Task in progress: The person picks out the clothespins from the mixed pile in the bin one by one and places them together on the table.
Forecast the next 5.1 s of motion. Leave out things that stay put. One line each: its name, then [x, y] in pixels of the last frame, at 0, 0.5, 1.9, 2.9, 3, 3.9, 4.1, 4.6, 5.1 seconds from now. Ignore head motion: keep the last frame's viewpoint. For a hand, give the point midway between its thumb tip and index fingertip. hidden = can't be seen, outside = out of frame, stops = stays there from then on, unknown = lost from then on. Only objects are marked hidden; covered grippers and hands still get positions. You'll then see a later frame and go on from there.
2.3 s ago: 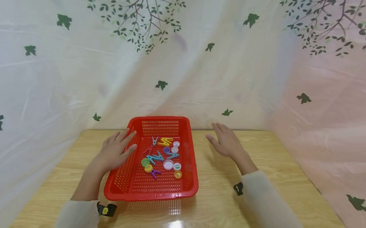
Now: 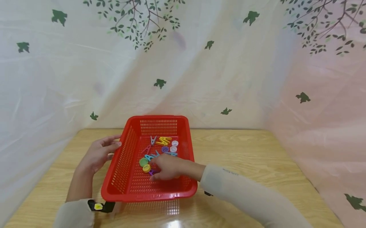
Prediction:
purple clothespin: [152, 172] [152, 172] [150, 171] [157, 148] [158, 144] [190, 125] [197, 124] [207, 126] [212, 133]
right hand: [151, 174] [152, 177] [155, 173] [160, 151] [162, 148] [192, 130] [198, 129] [207, 131] [212, 137]

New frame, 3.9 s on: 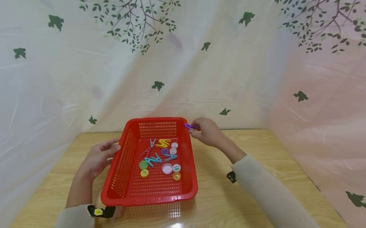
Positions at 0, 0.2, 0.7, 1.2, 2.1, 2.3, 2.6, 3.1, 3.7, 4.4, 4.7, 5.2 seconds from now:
purple clothespin: [189, 127] [195, 126] [206, 127] [210, 134] [210, 142] stops
right hand: [191, 131] [197, 130] [206, 132] [211, 138] [211, 146] [211, 146] [211, 147] [213, 140] [201, 130] [180, 130] [171, 136] [161, 146]

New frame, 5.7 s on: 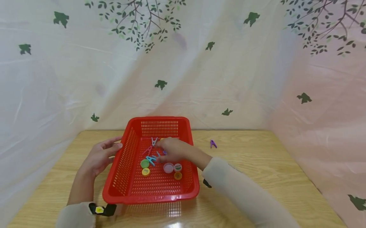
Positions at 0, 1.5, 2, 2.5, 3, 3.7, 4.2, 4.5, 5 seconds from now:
turquoise clothespin: [150, 160] [150, 160] [150, 160] [150, 162] [152, 166] [153, 165] [154, 165] [153, 161] [156, 146]
right hand: [156, 155] [155, 166] [154, 167] [155, 172] [158, 167] [159, 168] [160, 167] [160, 164] [162, 149]

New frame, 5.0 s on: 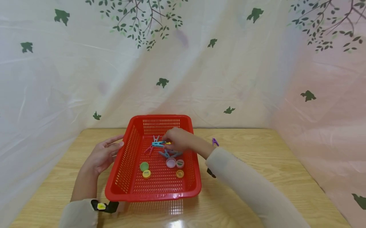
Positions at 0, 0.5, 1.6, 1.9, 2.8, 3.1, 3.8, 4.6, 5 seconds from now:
turquoise clothespin: [158, 144] [169, 130] [211, 129] [219, 135] [223, 140] stops
right hand: [164, 147] [175, 133] [213, 132] [222, 138] [224, 145] [225, 146] [227, 146] [214, 130] [201, 125]

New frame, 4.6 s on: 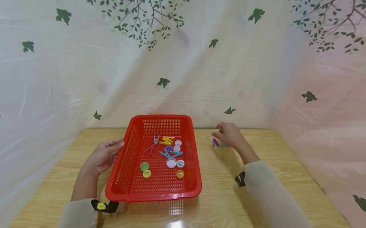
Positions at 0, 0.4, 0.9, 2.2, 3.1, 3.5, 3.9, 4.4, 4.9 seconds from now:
light blue clothespin: [165, 154] [165, 154] [165, 154] [165, 154] [161, 161] stops
right hand: [215, 131] [202, 126] [183, 129] [165, 150] [162, 161] [164, 163] [163, 161] stops

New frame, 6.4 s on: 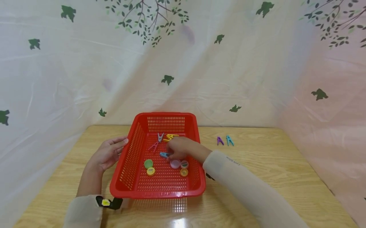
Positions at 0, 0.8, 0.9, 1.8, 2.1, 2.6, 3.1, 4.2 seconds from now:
light blue clothespin: [164, 155] [165, 155] [165, 155] [163, 145] [164, 138] [172, 129] [186, 124] [223, 131]
right hand: [168, 158] [170, 158] [170, 158] [168, 148] [170, 142] [178, 132] [190, 128] [226, 136]

